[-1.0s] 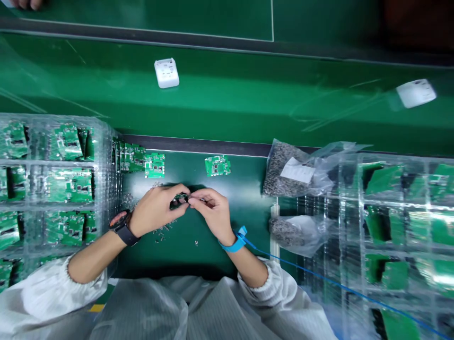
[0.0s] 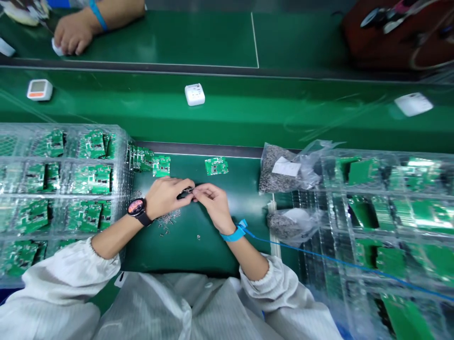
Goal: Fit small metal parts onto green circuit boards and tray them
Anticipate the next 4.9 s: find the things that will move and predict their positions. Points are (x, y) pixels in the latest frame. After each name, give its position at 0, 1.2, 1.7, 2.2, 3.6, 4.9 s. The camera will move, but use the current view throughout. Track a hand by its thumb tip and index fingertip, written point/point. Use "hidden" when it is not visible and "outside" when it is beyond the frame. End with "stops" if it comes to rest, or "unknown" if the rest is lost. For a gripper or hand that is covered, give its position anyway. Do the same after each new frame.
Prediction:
small green circuit board: (185, 193) (184, 195) (184, 195) (185, 196) (184, 197) (228, 168)
left hand: (191, 192)/(192, 188) (194, 198)/(191, 193) (195, 197)/(191, 193) (193, 197)/(191, 194) (193, 196)/(188, 197) (171, 174)/(174, 164)
right hand: (192, 190)/(193, 191) (193, 195)/(193, 198) (193, 194)/(193, 197) (193, 193)/(194, 197) (193, 194)/(194, 198) (225, 173)/(225, 178)

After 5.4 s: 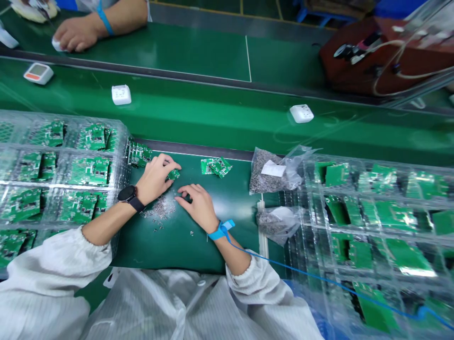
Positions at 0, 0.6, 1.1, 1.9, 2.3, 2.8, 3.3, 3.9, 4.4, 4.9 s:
small green circuit board: (172, 173) (175, 169) (176, 173) (186, 181) (185, 185) (182, 187) (182, 185) (177, 172) (179, 179) (180, 185)
tiny metal part: (192, 233) (192, 233) (192, 233) (192, 233) (192, 233) (192, 233) (192, 233) (192, 230) (196, 189) (189, 188)
left hand: (171, 177)/(180, 168) (180, 176)/(181, 150) (182, 183)/(185, 160) (184, 189)/(194, 173) (184, 190)/(192, 183) (182, 191)/(193, 190) (183, 186)/(191, 185) (189, 177)/(177, 178) (190, 186)/(187, 180) (188, 189)/(184, 184)
right hand: (177, 196)/(179, 195) (185, 191)/(184, 192) (192, 184)/(190, 184) (189, 190)/(200, 183) (189, 190)/(201, 183) (189, 191)/(201, 186) (188, 189)/(200, 185) (192, 232)/(191, 230) (194, 190)/(196, 189) (188, 188)/(193, 186)

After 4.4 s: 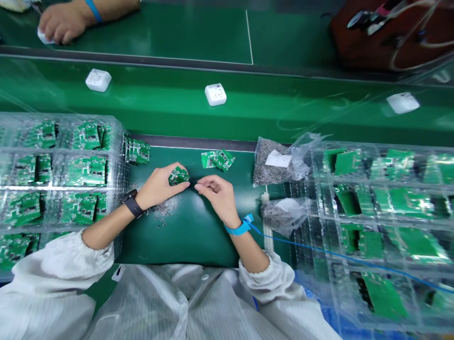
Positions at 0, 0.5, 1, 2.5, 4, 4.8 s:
small green circuit board: (178, 176) (180, 182) (181, 185) (182, 186) (180, 183) (230, 165)
left hand: (191, 182)/(188, 176) (189, 185)/(185, 180) (187, 186)/(186, 183) (187, 188)/(185, 188) (188, 182)/(188, 183) (163, 162)/(157, 148)
right hand: (195, 186)/(197, 185) (189, 184)/(194, 182) (189, 185)/(193, 183) (189, 186)/(193, 182) (185, 188)/(183, 190) (230, 169)/(226, 171)

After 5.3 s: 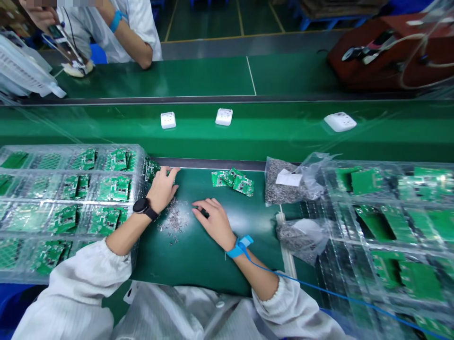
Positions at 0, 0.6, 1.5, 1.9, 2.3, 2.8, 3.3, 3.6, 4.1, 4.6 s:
small green circuit board: (155, 171) (188, 187) (196, 187) (197, 192) (195, 190) (196, 195) (197, 196) (185, 183) (179, 180) (180, 182)
left hand: (174, 183)/(178, 169) (185, 189)/(186, 177) (195, 199)/(193, 179) (197, 204)/(199, 181) (199, 200)/(201, 186) (201, 204)/(206, 190) (201, 204)/(208, 191) (190, 189)/(195, 177) (188, 186)/(189, 175) (190, 188)/(193, 177)
right hand: (194, 209)/(191, 207) (191, 214)/(191, 215) (202, 201)/(202, 202) (202, 202)/(201, 199) (202, 198)/(203, 198) (206, 195)/(212, 197) (207, 194)/(212, 197) (198, 200)/(204, 195) (179, 232)/(182, 227) (181, 223)/(186, 224)

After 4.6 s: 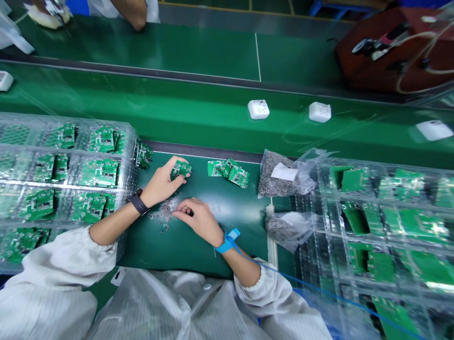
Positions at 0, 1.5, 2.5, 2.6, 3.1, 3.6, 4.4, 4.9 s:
small green circuit board: (181, 170) (189, 191) (190, 190) (190, 190) (190, 192) (188, 191) (186, 183) (186, 183)
left hand: (185, 177)/(188, 165) (196, 190)/(188, 191) (196, 190)/(190, 189) (196, 190)/(190, 189) (196, 191)/(189, 192) (196, 191)/(188, 192) (196, 187)/(190, 184) (196, 183)/(195, 182)
right hand: (173, 212)/(178, 213) (199, 186)/(199, 194) (201, 186)/(198, 193) (201, 186)/(198, 193) (200, 188)/(198, 194) (199, 187)/(196, 194) (190, 191)/(192, 196) (190, 191)/(194, 197)

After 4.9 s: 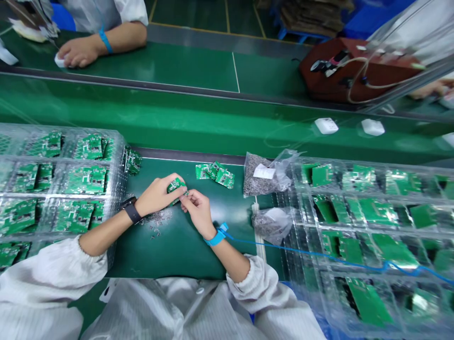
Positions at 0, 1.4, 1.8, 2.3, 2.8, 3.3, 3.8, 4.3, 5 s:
small green circuit board: (176, 187) (235, 174) stops
small green circuit board: (133, 162) (153, 170) (156, 172) (173, 179) (175, 184) (177, 185) (176, 188) (168, 175) (169, 177)
left hand: (185, 186)/(184, 185) (158, 174)/(162, 168) (160, 177)/(160, 158) (178, 180)/(180, 180) (182, 187)/(189, 181) (181, 189)/(189, 180) (178, 190)/(188, 183) (176, 178)/(175, 170) (175, 180)/(177, 174)
right hand: (180, 194)/(184, 201) (174, 194)/(172, 196) (177, 191)/(174, 191) (182, 185)/(183, 184) (185, 184)/(192, 185) (186, 183)/(192, 186) (183, 185)/(190, 188) (158, 238)/(160, 237) (165, 230)/(163, 234)

